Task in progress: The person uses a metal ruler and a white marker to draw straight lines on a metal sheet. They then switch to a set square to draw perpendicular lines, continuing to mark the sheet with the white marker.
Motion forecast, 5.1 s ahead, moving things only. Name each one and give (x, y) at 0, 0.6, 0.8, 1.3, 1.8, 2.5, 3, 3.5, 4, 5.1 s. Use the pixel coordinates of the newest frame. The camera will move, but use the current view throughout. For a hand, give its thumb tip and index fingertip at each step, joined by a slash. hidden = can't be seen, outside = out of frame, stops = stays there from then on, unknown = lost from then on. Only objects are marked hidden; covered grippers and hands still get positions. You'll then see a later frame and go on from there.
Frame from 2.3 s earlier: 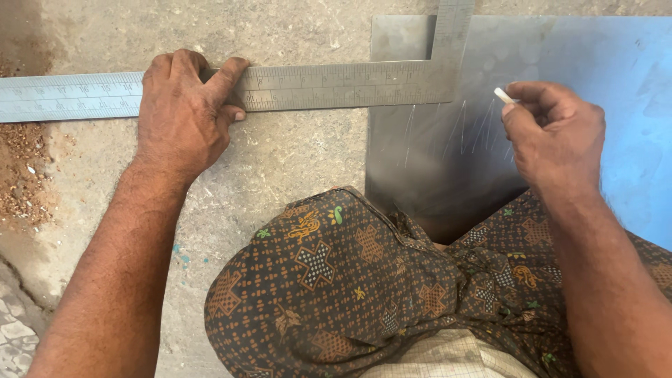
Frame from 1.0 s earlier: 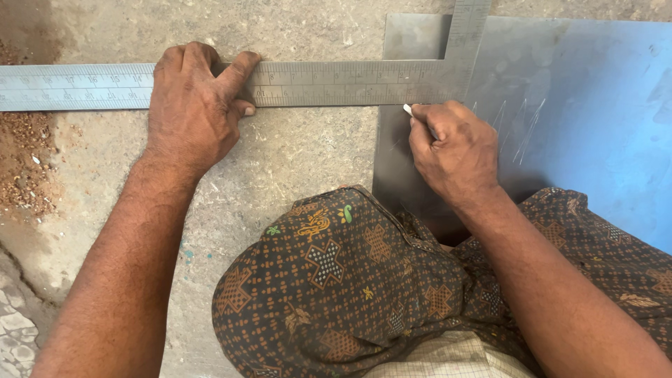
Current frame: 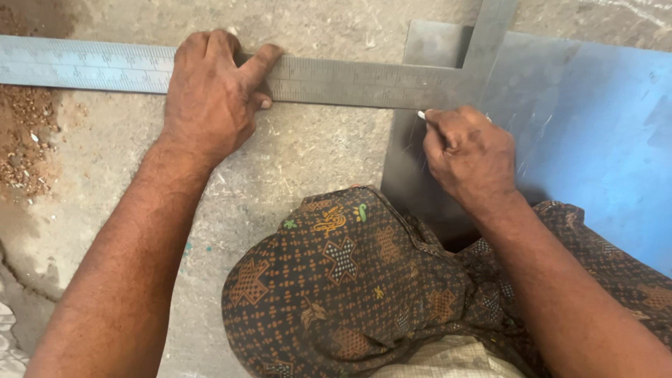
white chalk marker stick: (423, 116) (416, 160) (416, 146) (386, 165) (423, 116) (406, 172) (422, 115) (419, 142) (471, 128) (390, 161)
right hand: (429, 128)/(430, 118) (423, 169)/(433, 165) (427, 160)/(427, 151) (397, 167)/(400, 160) (430, 125)/(430, 116) (417, 175)/(424, 181) (428, 128)/(430, 120) (425, 160)/(441, 167) (480, 137)/(473, 132) (397, 166)/(402, 159)

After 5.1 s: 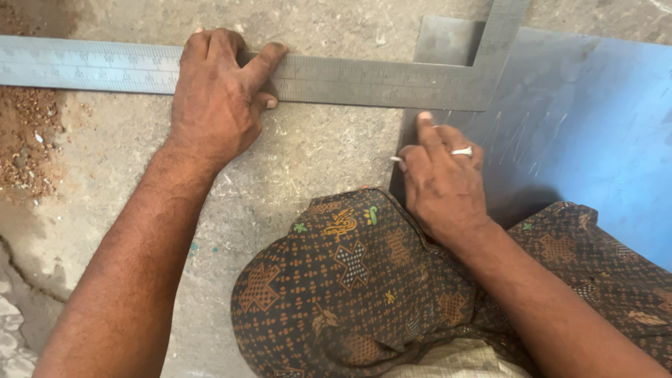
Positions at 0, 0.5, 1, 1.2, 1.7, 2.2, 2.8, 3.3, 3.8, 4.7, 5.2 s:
white chalk marker stick: (397, 160) (419, 167) (457, 141) (455, 133) (428, 120) (488, 134) (481, 123) (491, 116) (439, 119) (429, 114) (429, 119)
right hand: (403, 165)/(409, 157) (423, 174)/(426, 167) (459, 152)/(460, 146) (458, 144)/(460, 140) (430, 131)/(432, 124) (489, 143)/(491, 138) (482, 132)/(484, 128) (491, 125)/(494, 122) (444, 130)/(447, 127) (433, 127)/(439, 129) (431, 130)/(435, 120)

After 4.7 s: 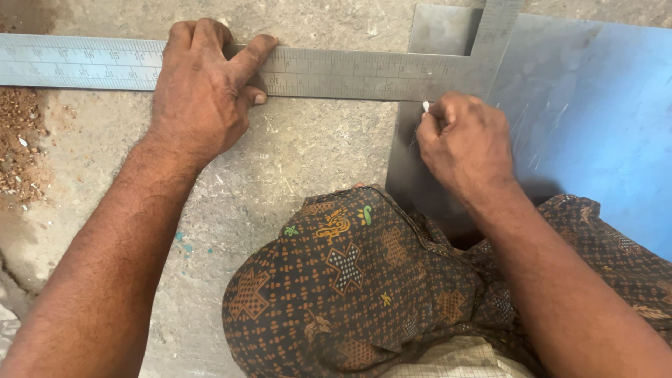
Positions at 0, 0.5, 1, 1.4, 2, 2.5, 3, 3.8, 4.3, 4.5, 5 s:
white chalk marker stick: (426, 107) (426, 112) (426, 110) (426, 106) (430, 113) (427, 109) (425, 148) (432, 116) (417, 108) stops
right hand: (430, 121)/(437, 123) (428, 124)/(432, 113) (430, 121)/(432, 114) (432, 115)/(437, 119) (434, 122)/(438, 116) (427, 117)/(444, 124) (433, 156)/(437, 150) (435, 127)/(437, 118) (420, 120)/(422, 114) (417, 120)/(420, 116) (414, 119)/(420, 114)

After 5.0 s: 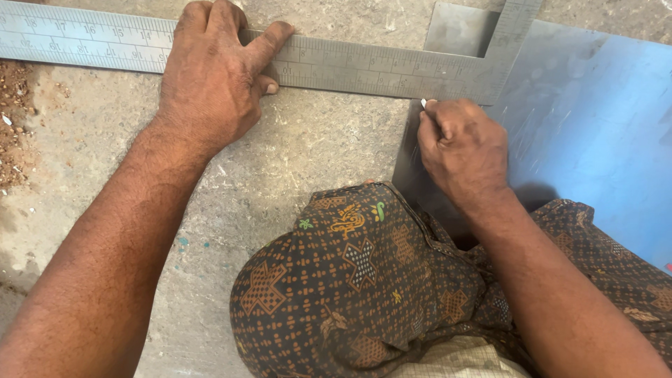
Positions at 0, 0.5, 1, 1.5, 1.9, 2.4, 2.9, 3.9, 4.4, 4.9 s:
L-shaped steel square ruler: (337, 66) (332, 65) (330, 67) (334, 67) (330, 56) (325, 52) (337, 55) stops
white chalk marker stick: (424, 104) (394, 160) (419, 117) (419, 104) (428, 159) (468, 184) (446, 186) (441, 189) (428, 195) (456, 164)
left hand: (275, 84)/(282, 32) (270, 83)/(282, 27) (271, 83)/(281, 26) (271, 83)/(282, 28) (267, 73)/(278, 15) (262, 72)/(274, 12) (275, 76)/(291, 11) (278, 72)/(295, 6) (275, 76)/(291, 8) (278, 74)/(291, 14)
right hand: (424, 115)/(429, 111) (397, 167)/(403, 167) (423, 129)/(425, 123) (423, 118)/(436, 124) (437, 170)/(439, 162) (475, 195)/(473, 185) (455, 194)/(449, 187) (451, 196)/(440, 188) (437, 200)/(429, 194) (470, 180)/(456, 162)

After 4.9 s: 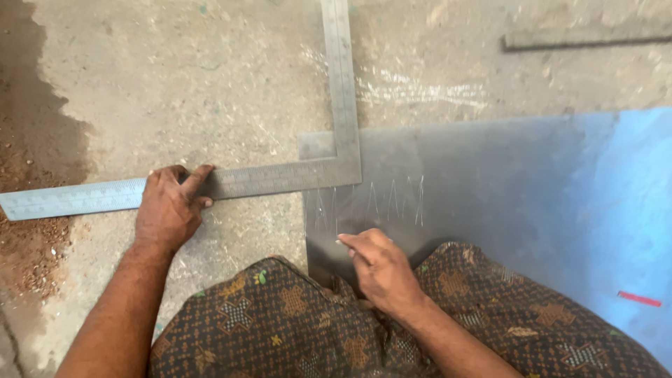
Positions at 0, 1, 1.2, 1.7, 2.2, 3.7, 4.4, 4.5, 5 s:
right hand: (353, 254)/(342, 241) (426, 103)/(440, 107) (415, 89)/(434, 98) (448, 98)/(459, 102) (406, 77)/(404, 82) (412, 69)/(423, 69) (419, 66)/(440, 73) (426, 69)/(449, 75) (394, 66)/(400, 68)

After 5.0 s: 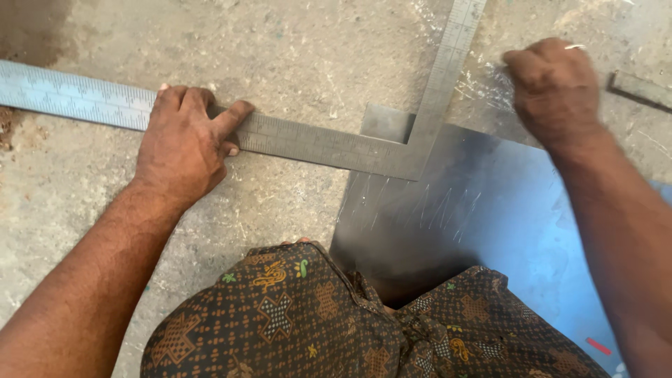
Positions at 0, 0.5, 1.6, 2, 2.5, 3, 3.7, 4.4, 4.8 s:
L-shaped steel square ruler: (286, 140) (288, 139) (288, 136) (286, 135) (289, 134) (266, 158) (261, 226) (229, 312) (234, 344)
white chalk marker stick: hidden hidden hidden hidden hidden (587, 258) (604, 317) (619, 341) (617, 341)
left hand: (237, 143)/(249, 104) (236, 146)/(247, 103) (234, 144)/(246, 102) (234, 144)/(245, 103) (235, 143)/(248, 100) (218, 172)/(221, 132) (237, 289)/(181, 265) (259, 372)/(233, 341) outside/(242, 363)
right hand: (512, 60)/(511, 64) (517, 79)/(499, 77) (504, 78)/(491, 76) (554, 118)/(543, 115) (558, 130)/(553, 127) (590, 266)/(591, 251) (606, 331)/(614, 308) (615, 346)/(632, 330) (609, 345)/(628, 330)

